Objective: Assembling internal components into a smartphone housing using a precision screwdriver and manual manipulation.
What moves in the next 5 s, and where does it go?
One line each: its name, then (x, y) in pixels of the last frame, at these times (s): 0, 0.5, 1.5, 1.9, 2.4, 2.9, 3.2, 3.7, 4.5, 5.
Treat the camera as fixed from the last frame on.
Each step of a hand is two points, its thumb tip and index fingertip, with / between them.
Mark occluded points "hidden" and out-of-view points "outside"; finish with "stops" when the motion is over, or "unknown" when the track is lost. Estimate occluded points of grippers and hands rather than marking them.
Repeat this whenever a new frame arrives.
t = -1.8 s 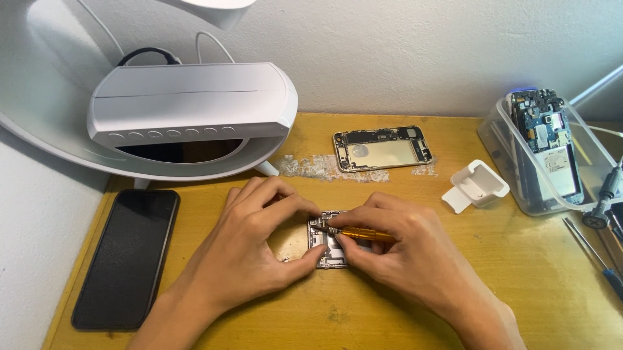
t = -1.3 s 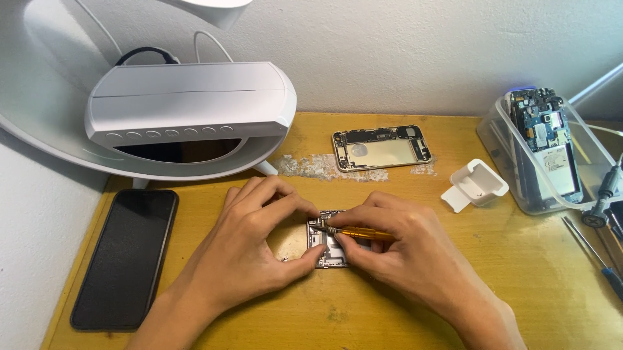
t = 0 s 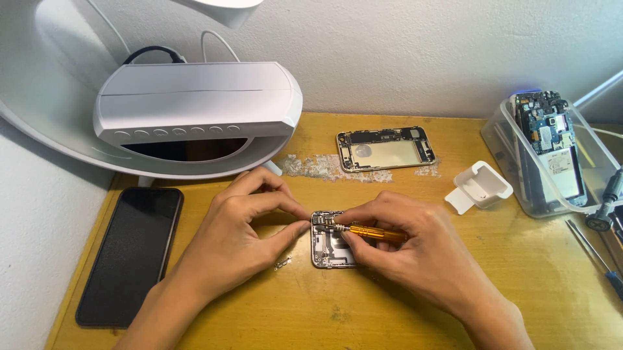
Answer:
orange precision screwdriver: (365, 231) (365, 230) (376, 224) (389, 202) (399, 191) (361, 193) (365, 194) (361, 197) (355, 193) (350, 197)
left hand: (306, 226)/(309, 217) (308, 227)/(308, 214) (313, 249)/(324, 219) (313, 242)/(319, 213) (323, 248)/(321, 203) (323, 249)/(321, 209) stops
right hand: (343, 236)/(336, 226) (345, 235)/(336, 226) (359, 229)/(347, 218) (370, 200)/(378, 191) (375, 197)/(374, 178) (346, 205)/(367, 158) (352, 203)/(366, 161) (344, 205)/(357, 163) (338, 198)/(349, 154) (343, 191)/(353, 157)

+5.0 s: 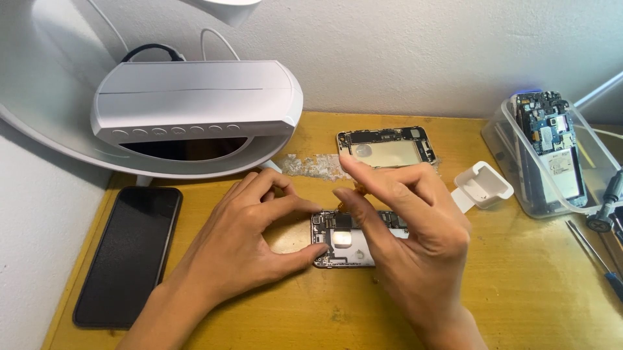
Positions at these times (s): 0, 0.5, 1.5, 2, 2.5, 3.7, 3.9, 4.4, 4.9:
orange precision screwdriver: (350, 196) (350, 192) (369, 181) (371, 182) (370, 183) (418, 193) (414, 195) (402, 195) (394, 195)
left hand: (323, 248)/(321, 209) (324, 249)/(321, 210) (322, 247)/(320, 202) (323, 247)/(317, 208) (323, 245)/(318, 208) (371, 245)/(360, 210) (370, 246)/(362, 216) (365, 244)/(362, 220) (361, 240)/(363, 221)
right hand: (343, 191)/(354, 156) (355, 190)/(360, 147) (364, 182)/(393, 147) (373, 180)/(399, 143) (373, 179)/(399, 143) (408, 194)/(436, 167) (404, 196)/(431, 168) (389, 188)/(414, 163) (395, 184)/(409, 158)

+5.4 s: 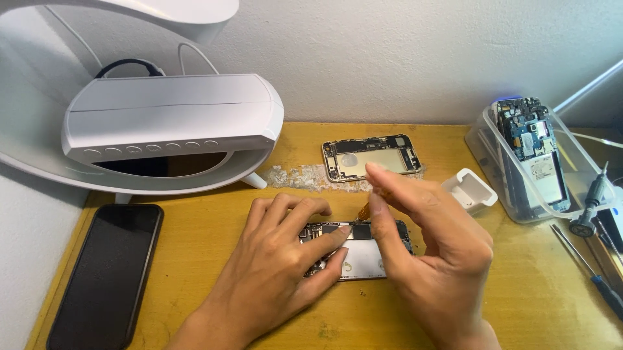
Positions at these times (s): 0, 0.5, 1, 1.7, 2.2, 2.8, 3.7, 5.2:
orange precision screwdriver: (369, 206) (368, 210) (374, 201) (381, 198) (376, 205) (391, 199) (393, 195) (403, 203)
right hand: (373, 198)/(374, 170) (371, 194)/(375, 172) (388, 198)/(381, 160) (383, 202)/(390, 156) (369, 198)/(380, 159) (375, 200)/(404, 151) (380, 196)/(421, 143) (380, 203)/(403, 166)

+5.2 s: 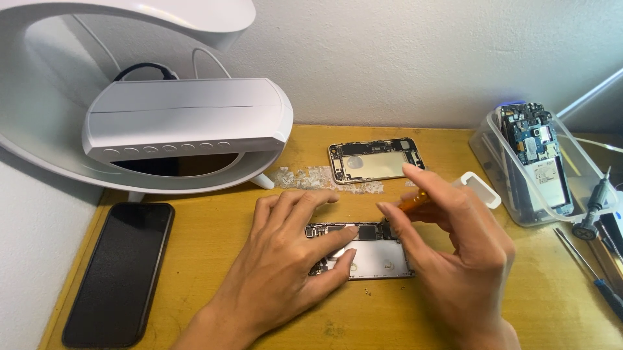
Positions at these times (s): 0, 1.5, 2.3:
right hand: (385, 205)/(408, 170) (410, 203)/(421, 166) (398, 201)/(410, 170)

